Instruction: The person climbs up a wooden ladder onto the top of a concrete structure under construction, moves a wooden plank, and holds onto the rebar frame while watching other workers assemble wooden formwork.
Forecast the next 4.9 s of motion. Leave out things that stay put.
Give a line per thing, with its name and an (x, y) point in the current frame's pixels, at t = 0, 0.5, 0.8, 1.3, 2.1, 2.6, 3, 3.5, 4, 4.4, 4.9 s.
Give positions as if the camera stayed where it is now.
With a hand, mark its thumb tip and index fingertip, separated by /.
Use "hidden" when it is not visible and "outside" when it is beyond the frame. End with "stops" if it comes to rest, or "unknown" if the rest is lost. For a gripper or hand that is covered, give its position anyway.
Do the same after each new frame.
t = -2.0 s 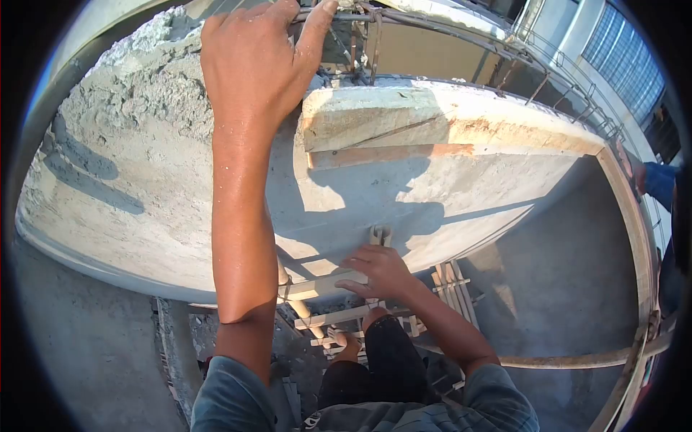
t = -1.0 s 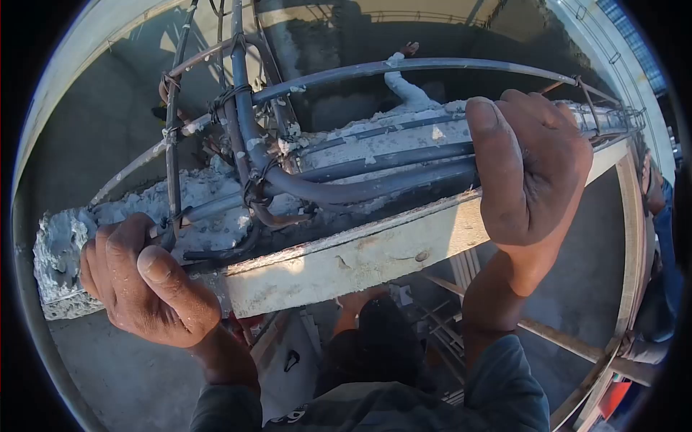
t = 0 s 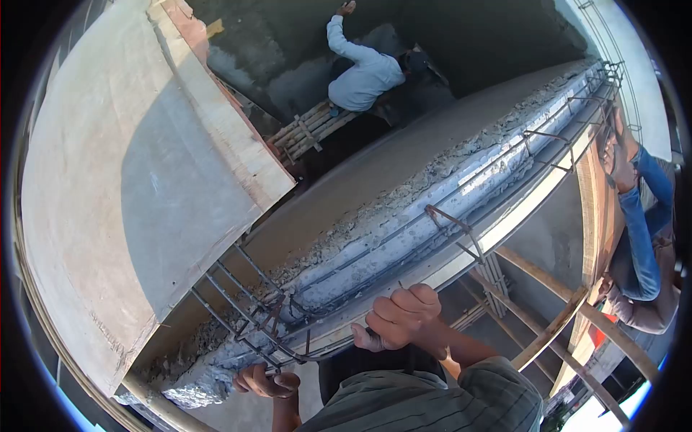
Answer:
long wooden plank: (544, 339) (544, 339) (544, 339) (544, 339) (544, 339) (544, 339) (544, 339) (509, 366) (505, 359) (511, 359) (517, 363)
left hand: (275, 373)/(259, 362) (281, 370)/(261, 362) (279, 375)/(262, 368) (282, 383)/(264, 371) (278, 372)/(264, 362) (385, 286)/(377, 241) (386, 269)/(385, 236) (409, 300)/(395, 274) (410, 291)/(383, 289) (409, 288)/(382, 277) (407, 286)/(380, 280)
right hand: (358, 318)/(385, 323) (355, 318)/(385, 326) (358, 321)/(381, 330) (355, 317)/(377, 324) (358, 327)/(377, 316) (359, 330)/(376, 311) (376, 350)/(390, 340) (520, 390)/(520, 398) (493, 377)/(492, 385) (494, 378)/(493, 385) (498, 382)/(503, 388)

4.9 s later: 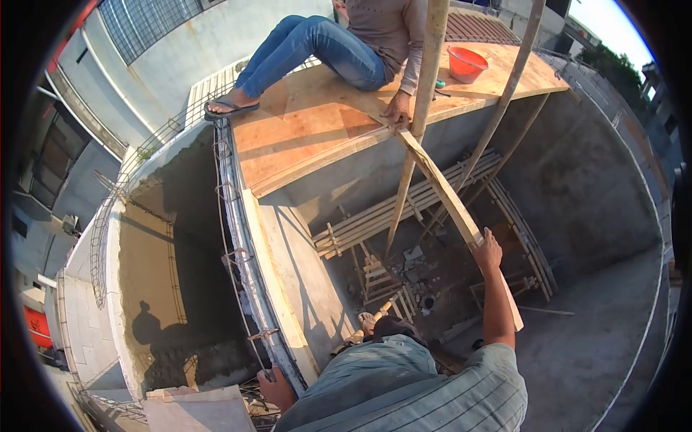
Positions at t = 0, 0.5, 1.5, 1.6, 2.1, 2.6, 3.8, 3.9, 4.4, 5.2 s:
right hand: (471, 242)/(484, 229) (439, 391)/(441, 384) (436, 374)/(434, 371) (434, 374)/(433, 372) (434, 372)/(431, 368) (430, 369)/(429, 365) (427, 378)/(424, 373) (428, 379)/(426, 373) (427, 374)/(427, 370) (437, 366)/(423, 361)

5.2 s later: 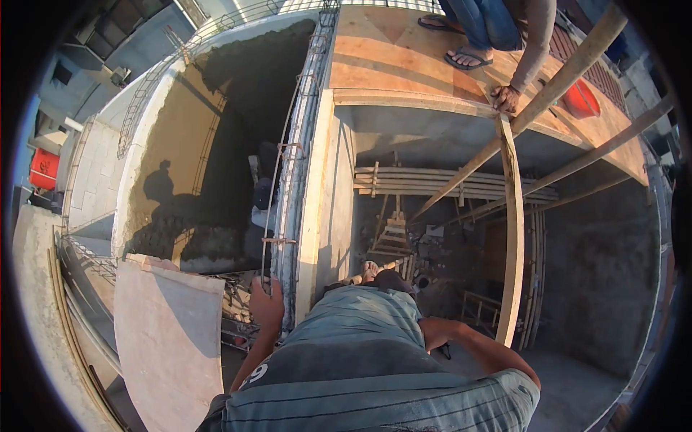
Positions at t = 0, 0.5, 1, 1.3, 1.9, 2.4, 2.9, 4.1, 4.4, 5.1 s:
right hand: (426, 356)/(416, 343) (414, 350)/(405, 333) (415, 341)/(408, 326) (415, 344)/(407, 332) (423, 349)/(407, 336) (423, 350)/(407, 336) (419, 344)/(408, 325) (423, 349)/(407, 330) stops

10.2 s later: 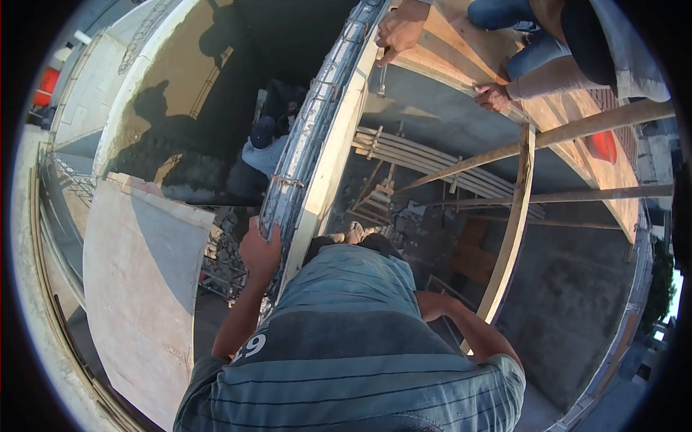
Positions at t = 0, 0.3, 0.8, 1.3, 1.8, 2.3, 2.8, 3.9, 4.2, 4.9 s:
right hand: (410, 327)/(399, 310) (408, 329)/(400, 315) (414, 332)/(405, 318) (416, 332)/(406, 319) (410, 329)/(405, 320) (411, 330)/(408, 324) (413, 333)/(410, 329) stops

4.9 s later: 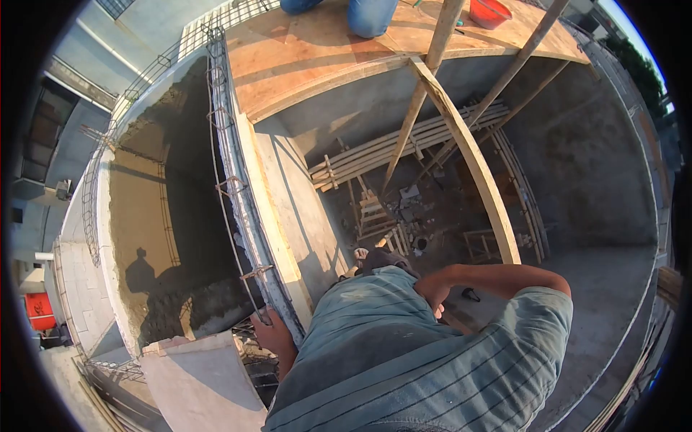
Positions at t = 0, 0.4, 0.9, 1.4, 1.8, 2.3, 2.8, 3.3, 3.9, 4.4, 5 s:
right hand: (432, 318)/(432, 316) (437, 318)/(432, 315) (442, 314)/(425, 308) (434, 314)/(425, 310) (434, 311)/(425, 309) (429, 315)/(407, 300) (439, 307)/(417, 299) (439, 307)/(420, 301) stops

